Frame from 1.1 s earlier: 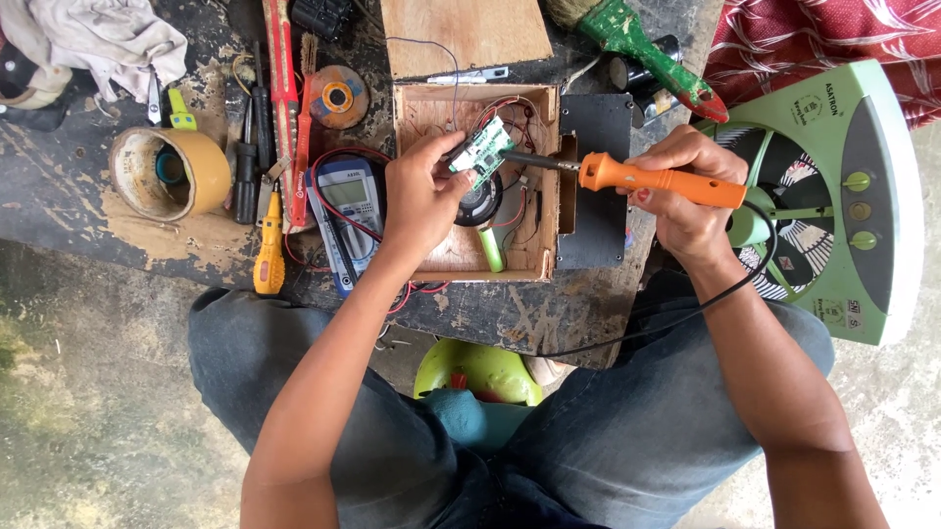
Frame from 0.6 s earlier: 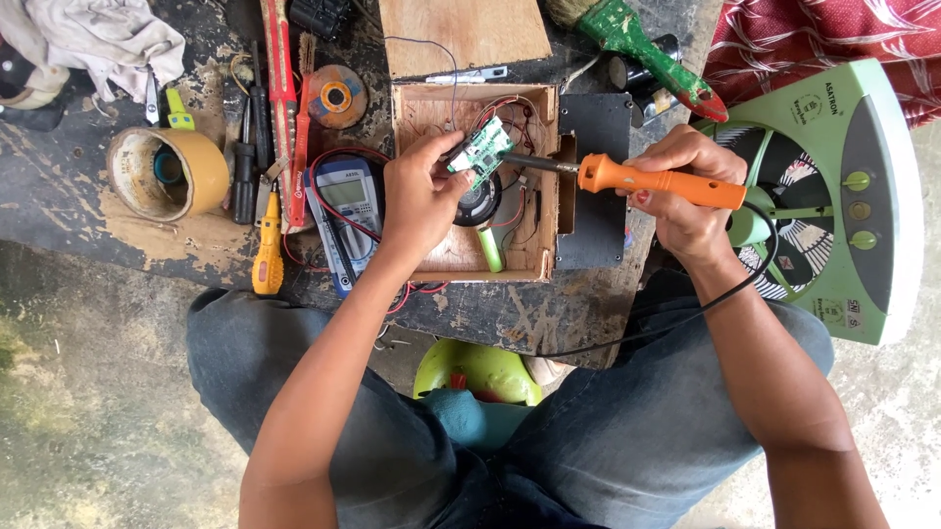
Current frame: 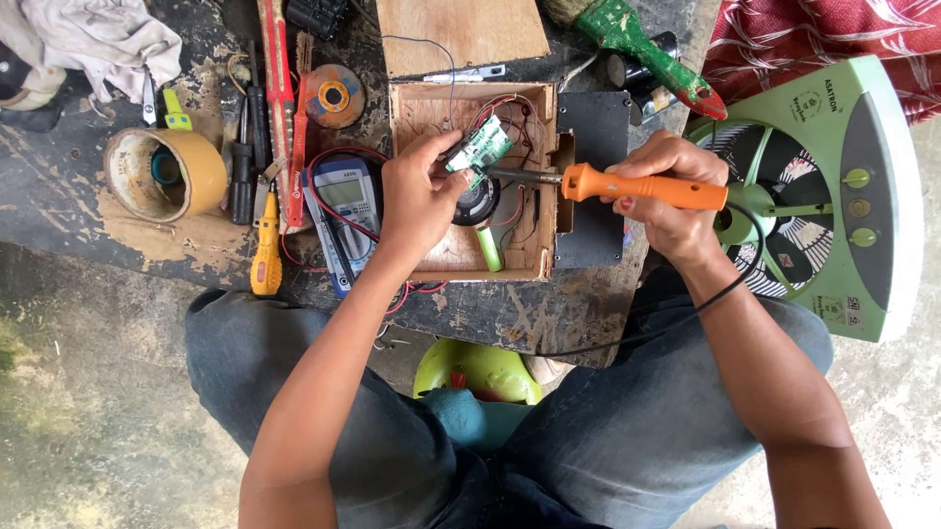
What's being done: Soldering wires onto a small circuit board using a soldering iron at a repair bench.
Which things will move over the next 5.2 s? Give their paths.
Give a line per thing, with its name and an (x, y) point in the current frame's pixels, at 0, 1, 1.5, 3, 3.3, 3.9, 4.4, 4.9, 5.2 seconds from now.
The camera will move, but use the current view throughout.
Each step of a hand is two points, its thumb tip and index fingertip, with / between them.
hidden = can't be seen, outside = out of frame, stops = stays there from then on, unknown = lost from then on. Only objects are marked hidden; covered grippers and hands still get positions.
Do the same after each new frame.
orange soldering iron: (617, 185) (633, 172) (624, 170) (629, 172) (621, 170) (608, 179) (612, 175) (620, 167) (623, 163)
right hand: (613, 202)/(626, 173) (631, 186)/(645, 157) (623, 182)/(634, 156) (627, 184)/(638, 157) (620, 182)/(632, 156) (609, 190)/(621, 163) (611, 186)/(624, 160) (619, 179)/(631, 153) (621, 177)/(634, 153)

